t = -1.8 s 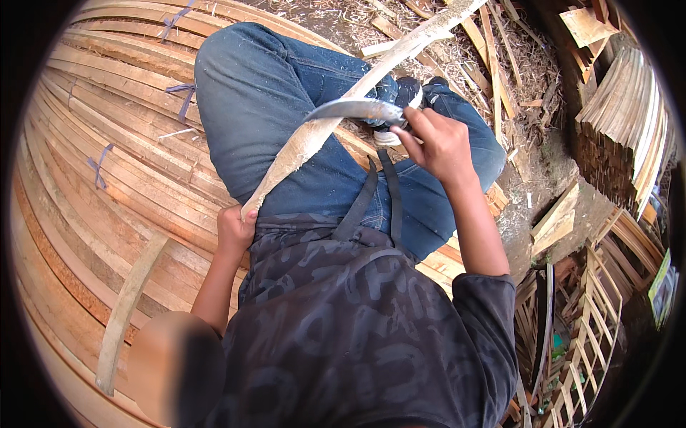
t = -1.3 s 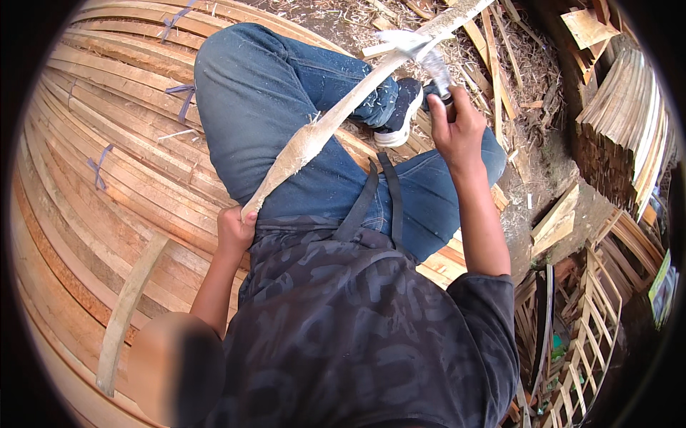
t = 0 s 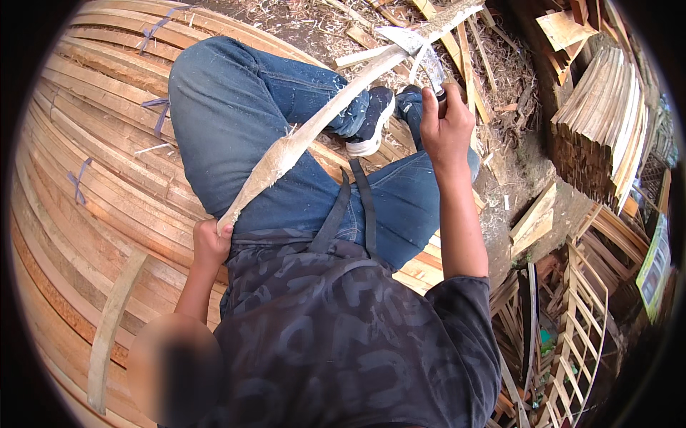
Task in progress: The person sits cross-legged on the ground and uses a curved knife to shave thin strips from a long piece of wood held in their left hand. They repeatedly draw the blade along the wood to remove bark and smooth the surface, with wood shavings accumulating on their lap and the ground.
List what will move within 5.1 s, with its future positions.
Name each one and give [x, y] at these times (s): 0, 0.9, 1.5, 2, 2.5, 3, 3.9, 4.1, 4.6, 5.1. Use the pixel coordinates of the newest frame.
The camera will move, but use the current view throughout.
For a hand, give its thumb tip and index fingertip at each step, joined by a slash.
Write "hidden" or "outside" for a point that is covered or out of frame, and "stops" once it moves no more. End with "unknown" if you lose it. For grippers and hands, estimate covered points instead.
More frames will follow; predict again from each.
long pale carved wooden stick: [322, 119] [322, 124] [320, 113] [317, 112] [316, 112] [324, 123] [320, 125] [326, 119] [311, 114] [304, 121]
curved knife with wooden handle: [428, 59] [375, 114] [389, 95] [457, 69] [404, 79] [379, 99] [510, 81] [484, 94] [391, 108] [328, 145]
left hand: [234, 225]/[222, 235] [235, 222]/[221, 234] [219, 213]/[212, 233] [218, 210]/[213, 231] [218, 209]/[215, 232] [222, 212]/[215, 233] [220, 204]/[215, 228] [217, 193]/[219, 220] [214, 188]/[219, 220] [215, 199]/[219, 218]
right hand: [420, 92]/[435, 94] [389, 131]/[411, 129] [389, 123]/[411, 132] [441, 96]/[450, 117] [402, 104]/[427, 125] [388, 119]/[417, 133] [488, 101]/[484, 123] [456, 121]/[453, 129] [392, 144]/[407, 135] [349, 173]/[365, 155]

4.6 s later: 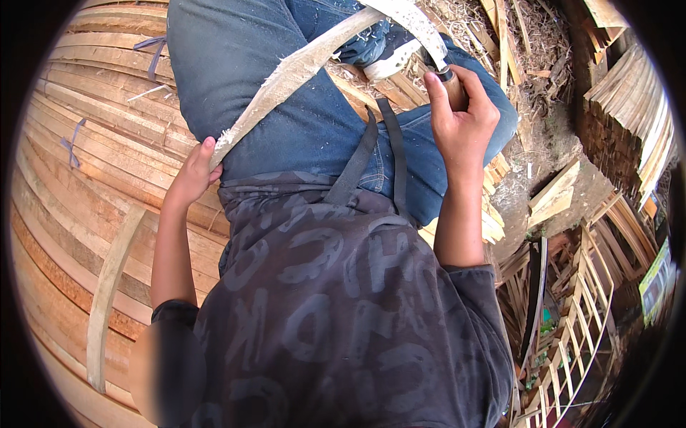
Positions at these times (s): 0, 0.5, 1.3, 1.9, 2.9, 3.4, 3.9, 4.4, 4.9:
long pale carved wooden stick: [327, 45] [319, 55] [329, 50] [330, 53] [329, 48] [316, 53] [315, 51] [325, 63] [333, 58]
curved knife with wooden handle: [428, 37] [348, 72] [405, 35] [406, 35] [481, 23] [394, 51] [361, 59] [362, 84] [379, 76]
left hand: [209, 129]/[216, 167] [211, 143]/[217, 165] [216, 145]/[215, 178] [216, 144]/[215, 178] [214, 149]/[217, 180] [209, 149]/[217, 177] [209, 139]/[221, 166] stops
right hand: [428, 78]/[446, 71] [374, 106]/[395, 86] [422, 78]/[444, 68] [413, 85]/[437, 71] [454, 62]/[469, 67] [418, 86]/[442, 76] [365, 111]/[388, 95] [393, 124]/[391, 112] [397, 124]/[398, 108]

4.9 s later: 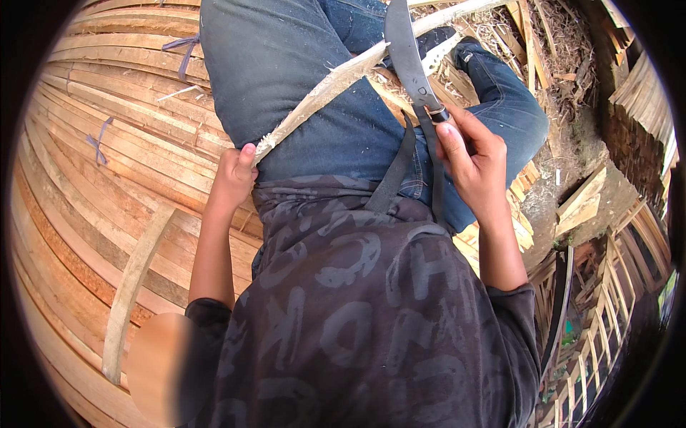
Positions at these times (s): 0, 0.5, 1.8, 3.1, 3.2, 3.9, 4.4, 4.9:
long pale carved wooden stick: [367, 60] [364, 60] [362, 62] [350, 50] [353, 52] [361, 56] [379, 69] [386, 70]
curved knife with wooden handle: [416, 79] [410, 80] [500, 61] [439, 34] [484, 27] [423, 39] [432, 62] [431, 76]
left hand: [247, 139]/[245, 175] [248, 140]/[247, 174] [252, 147]/[247, 178] [253, 148]/[250, 180] [254, 147]/[249, 180] [266, 155]/[252, 180] [282, 166]/[256, 188] [285, 166]/[256, 188]
right hand: [436, 127]/[436, 112] [438, 127]/[437, 110] [499, 113]/[496, 92] [440, 60]/[462, 86] [478, 46]/[490, 79] [433, 58]/[465, 68] [433, 81]/[480, 103] [441, 92]/[488, 112]

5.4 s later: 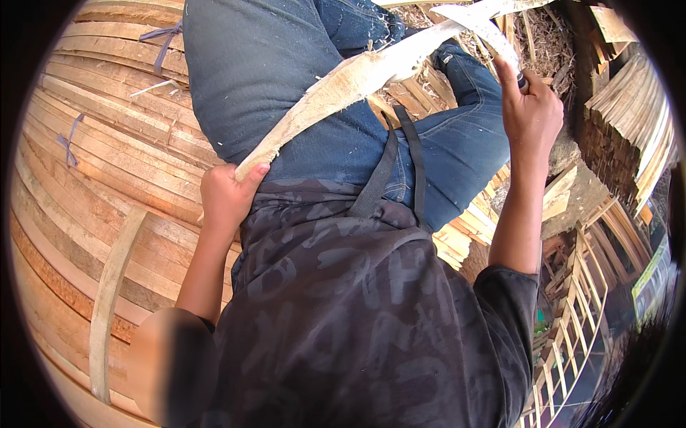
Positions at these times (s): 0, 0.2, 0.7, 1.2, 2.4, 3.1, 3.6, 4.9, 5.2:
long pale carved wooden stick: [386, 62] [368, 63] [365, 60] [368, 53] [358, 65] [361, 49] [358, 53] [358, 42] [358, 45]
curved knife with wooden handle: [493, 37] [431, 61] [423, 61] [476, 23] [431, 65] [479, 21] [434, 47] [491, 42] [434, 64]
left hand: [269, 164]/[237, 189] [267, 161]/[237, 187] [267, 162]/[239, 186] [267, 159]/[237, 187] [254, 158]/[237, 184] [255, 150]/[232, 175] [252, 148]/[233, 178] [247, 145]/[228, 174] [246, 145]/[229, 173]
right hand: [487, 61]/[516, 91] [436, 77]/[477, 98] [435, 77]/[473, 100] [466, 37]/[495, 64] [429, 77]/[440, 95] [469, 36]/[478, 68] [434, 56]/[452, 83] [494, 55]/[484, 81] [445, 79]/[440, 111]

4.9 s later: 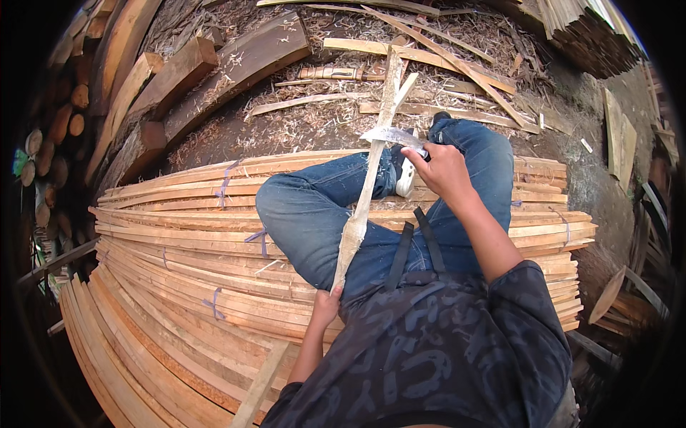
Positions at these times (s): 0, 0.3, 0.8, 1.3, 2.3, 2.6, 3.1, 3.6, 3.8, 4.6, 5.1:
long pale carved wooden stick: [368, 187] [369, 189] [375, 194] [369, 192] [372, 194] [378, 188] [372, 187] [380, 179] [377, 185] [377, 182] [389, 185]
curved knife with wooden handle: [404, 138] [389, 184] [388, 201] [396, 126] [393, 127] [385, 199] [404, 120] [385, 188] [402, 125] [401, 124] [415, 142]
left hand: [340, 283]/[337, 304] [339, 283]/[337, 303] [340, 285]/[338, 305] [343, 283]/[340, 306] [342, 284]/[340, 305] [342, 285]/[340, 306] [343, 284]/[342, 305] [342, 285]/[339, 304] [342, 284]/[340, 303] [342, 281]/[342, 299] [341, 283]/[343, 288]
right hand: [406, 149]/[430, 158] [394, 190]/[420, 202] [390, 211]/[422, 201] [397, 138]/[428, 142] [396, 139]/[426, 142] [386, 207]/[417, 199] [404, 130]/[436, 129] [386, 197]/[418, 188] [392, 150]/[426, 151] [403, 138]/[433, 140] [422, 171]/[433, 178]

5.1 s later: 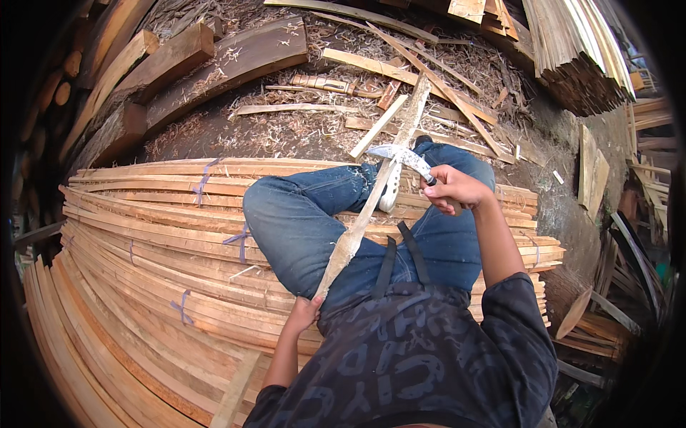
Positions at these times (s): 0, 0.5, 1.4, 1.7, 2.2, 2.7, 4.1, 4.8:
long pale carved wooden stick: [372, 200] [364, 201] [374, 205] [375, 207] [378, 219] [358, 221] [349, 212] [349, 213]
curved knife with wooden handle: [413, 160] [391, 184] [388, 197] [499, 131] [405, 200] [382, 219] [367, 190] [423, 183]
left hand: [319, 294]/[319, 300] [317, 294]/[316, 306] [327, 294]/[320, 315] [328, 293]/[325, 312] [326, 313]/[318, 322] [328, 310]/[321, 319] [331, 303]/[327, 313] [329, 305]/[326, 313]
right hand: [417, 188]/[425, 196] [400, 211]/[411, 213] [401, 207]/[410, 210] [480, 141]/[478, 154] [409, 222]/[410, 211] [397, 229]/[400, 222] [367, 201]/[394, 192] [420, 194]/[437, 201]

